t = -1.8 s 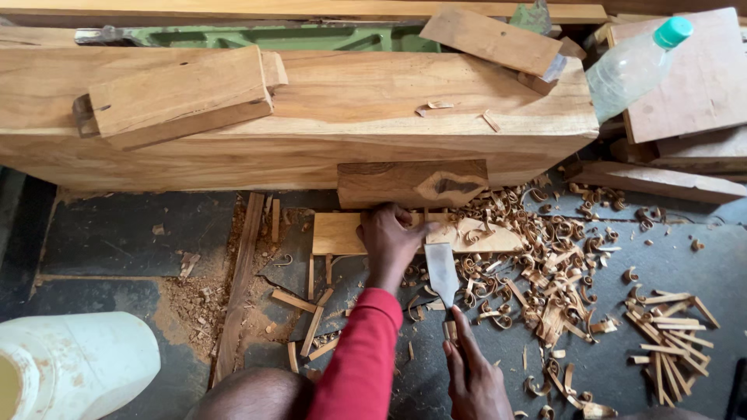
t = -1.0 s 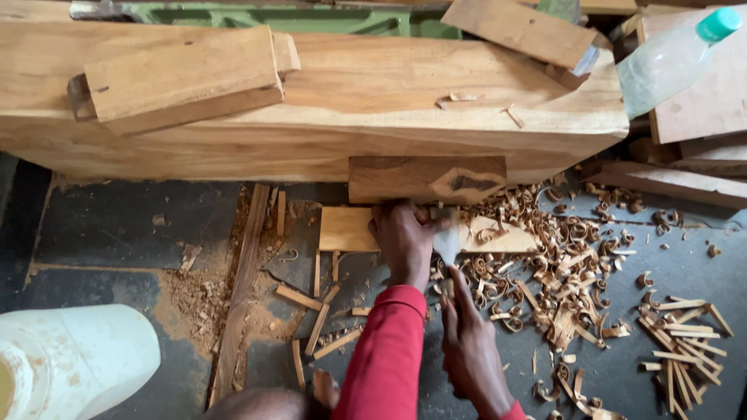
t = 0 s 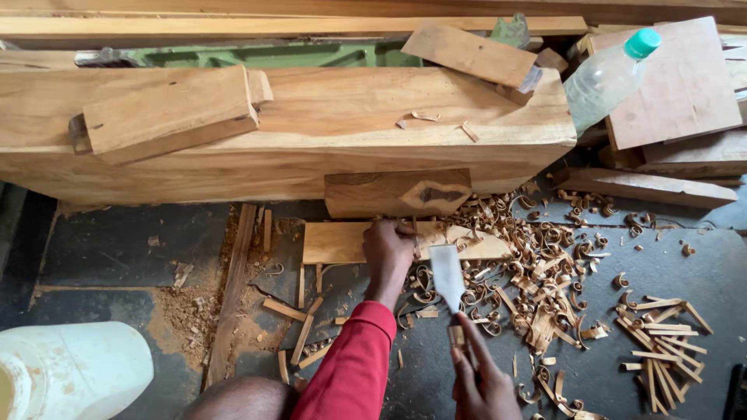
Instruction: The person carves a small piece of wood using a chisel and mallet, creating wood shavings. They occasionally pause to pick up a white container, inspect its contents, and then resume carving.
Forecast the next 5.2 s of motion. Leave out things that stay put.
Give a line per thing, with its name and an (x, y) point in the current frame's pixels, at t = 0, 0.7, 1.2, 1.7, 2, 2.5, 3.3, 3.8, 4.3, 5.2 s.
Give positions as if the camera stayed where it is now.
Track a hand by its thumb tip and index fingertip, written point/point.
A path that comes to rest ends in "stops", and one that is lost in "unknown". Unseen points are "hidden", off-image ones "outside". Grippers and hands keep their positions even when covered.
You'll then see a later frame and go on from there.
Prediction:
wide chisel with wooden handle: (455, 321) (443, 313) (430, 291) (468, 294) (479, 323) (450, 303) (450, 303) (450, 303) (450, 303) (454, 296)
small wooden peg: (416, 237) (418, 229) (417, 232) (415, 235) (412, 225) (452, 283) hidden hidden hidden hidden
small wooden peg: (301, 339) (301, 339) (301, 339) (301, 339) (301, 339) (301, 339) (320, 333) (331, 330) (430, 281) (412, 243)
left hand: (414, 234)/(412, 231) (438, 267)/(399, 236) (429, 243)/(400, 249) (413, 224)/(400, 222) (407, 230)/(402, 227) (442, 284)/(446, 271) (318, 313)/(316, 314) (330, 290)/(327, 282) (397, 272)/(393, 256) (395, 241)/(397, 237)
right hand: (456, 351)/(463, 315) (444, 340)/(452, 303) (429, 311)/(438, 279) (465, 308)/(481, 281) (477, 345)/(489, 315) (478, 326)/(497, 288) (617, 349)/(623, 313) (450, 359)/(444, 331) (344, 374)/(324, 353) (443, 338)/(472, 291)

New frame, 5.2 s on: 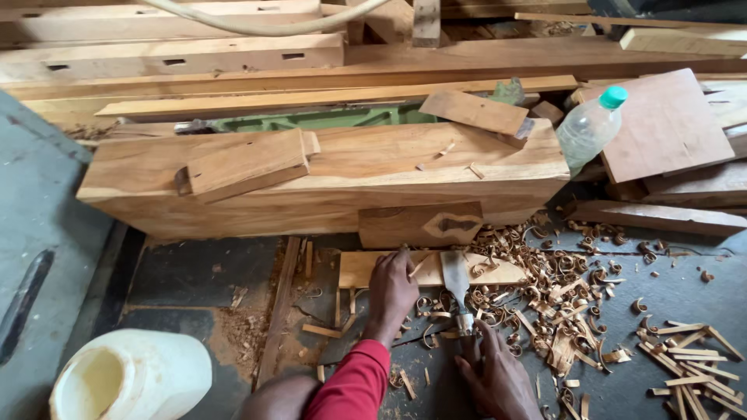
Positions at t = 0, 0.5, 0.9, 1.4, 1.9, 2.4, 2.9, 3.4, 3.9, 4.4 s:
small wooden peg: (417, 267) (419, 267) (416, 264) (361, 267) (310, 271) stops
small wooden peg: (337, 307) (337, 307) (337, 307) (358, 303) (381, 298) (405, 293) (432, 286) hidden hidden hidden
small wooden peg: (321, 330) (321, 330) (321, 330) (321, 330) (321, 330) (321, 330) (321, 330) (321, 330) (361, 317) (403, 304)
left hand: (409, 272)/(410, 268) (419, 278)/(412, 268) (420, 270)/(414, 269) (360, 262)/(352, 255) (335, 303)/(327, 298) (400, 278)/(404, 272) (430, 275)/(438, 273) (437, 301)/(426, 268) (319, 320)/(324, 312) (406, 299)/(401, 288)
right hand: (458, 360)/(482, 315) (473, 370)/(482, 325) (471, 360)/(483, 324) (468, 354)/(480, 319) (469, 357)/(481, 322) (474, 354)/(486, 320) (473, 350)/(484, 316) stops

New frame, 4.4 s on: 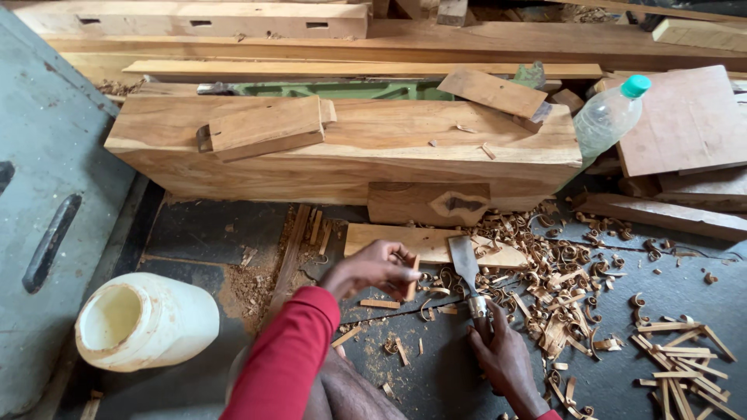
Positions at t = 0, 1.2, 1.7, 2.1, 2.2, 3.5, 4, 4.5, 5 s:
wide chisel with wooden handle: (476, 303) (478, 302) (490, 333) (496, 330) (495, 325) (514, 367) (508, 352) (503, 357) (473, 347)
small wooden peg: (413, 278) (432, 244) (440, 241) (469, 266) (474, 271) (474, 271) (474, 271) (474, 271) (445, 258)
left hand: (416, 274)/(412, 264) (439, 245)/(432, 238) (436, 242)/(434, 238) (427, 253)/(418, 247) (423, 260)/(413, 250) unknown
right hand: (472, 330)/(490, 303) (473, 331)/(490, 297) (488, 359)/(507, 328) (490, 365)/(503, 329) (492, 366)/(503, 330) (552, 386)/(563, 357) (498, 382)/(523, 340) (495, 398)/(514, 354) (464, 384)/(489, 339)

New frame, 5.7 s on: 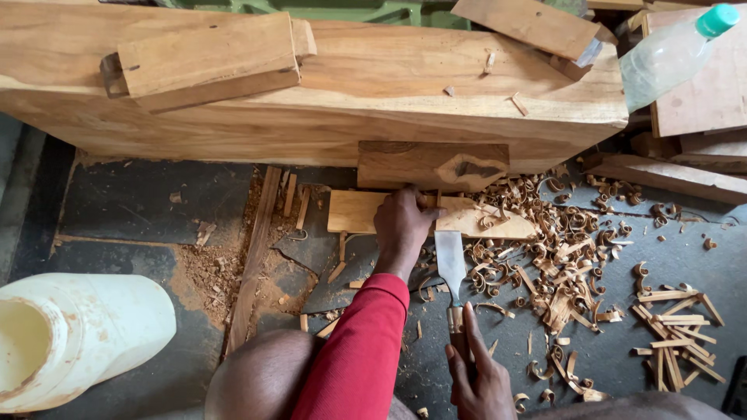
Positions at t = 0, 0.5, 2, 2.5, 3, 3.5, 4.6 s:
wide chisel with wooden handle: (456, 315) (456, 306) (469, 309) (454, 318) (453, 315) (450, 305) (500, 316)
left hand: (444, 211)/(421, 205) (460, 249)/(406, 188) (445, 214)/(426, 213) (446, 215)/(425, 212) (444, 217)/(424, 214) (453, 255)/(410, 199) (448, 217)/(430, 216)
right hand: (448, 348)/(471, 302) (448, 339)/(471, 293) (463, 347)/(481, 299) (449, 345)/(463, 300) (448, 342)/(462, 299) (445, 327)/(458, 287) (493, 344)/(511, 301)

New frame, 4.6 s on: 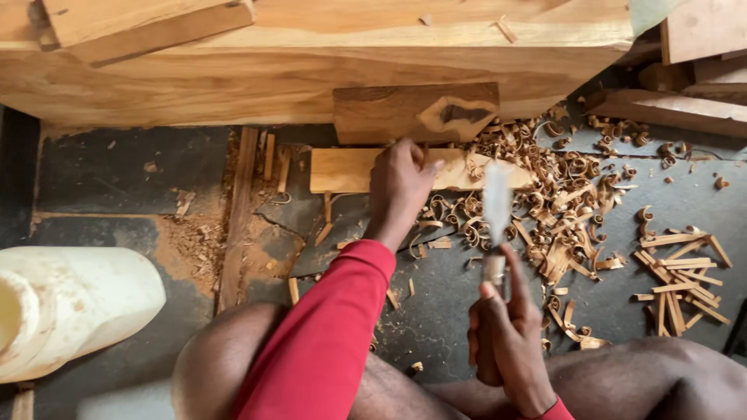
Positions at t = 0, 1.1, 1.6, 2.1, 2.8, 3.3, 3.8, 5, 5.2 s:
wide chisel with wooden handle: (494, 260) (457, 260) (452, 258) (440, 220) (494, 269) (454, 264) (452, 260) (490, 262) (475, 259)
left hand: (437, 164)/(417, 164) (433, 166)/(414, 166) (443, 211)/(400, 154) (440, 174)/(411, 170) (430, 159)/(421, 163) (441, 163)/(420, 165) (444, 211)/(405, 167) (442, 166)/(418, 156) (434, 167)/(419, 166)
right hand: (487, 288)/(505, 245) (451, 283)/(462, 242) (447, 280)/(459, 242) (436, 232)/(448, 202) (487, 292)/(501, 254) (447, 284)/(461, 248) (445, 282)/(458, 244) (486, 280)/(495, 246) (468, 283)/(480, 247)

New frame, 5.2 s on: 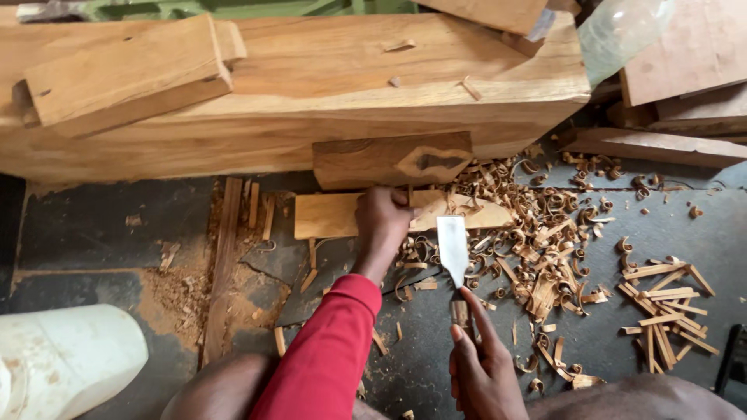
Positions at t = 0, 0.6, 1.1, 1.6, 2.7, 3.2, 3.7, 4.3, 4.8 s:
wide chisel with wooden handle: (460, 303) (447, 302) (449, 303) (442, 302) (428, 255) (485, 309) (459, 291) (432, 299) (431, 288)
left hand: (420, 208)/(406, 207) (416, 206)/(408, 209) (413, 201)/(407, 208) (422, 207)/(400, 207) (415, 199)/(397, 193) (395, 197)/(414, 188) (420, 204)/(409, 205) (421, 203)/(408, 205) (425, 231)/(397, 218)
right hand: (453, 329)/(465, 290) (440, 327)/(452, 286) (442, 329)/(453, 289) (437, 324)/(449, 285) (424, 269)/(437, 234) (483, 321)/(492, 293) (453, 316)/(464, 276) (428, 324)/(438, 280) (430, 310)/(439, 271)

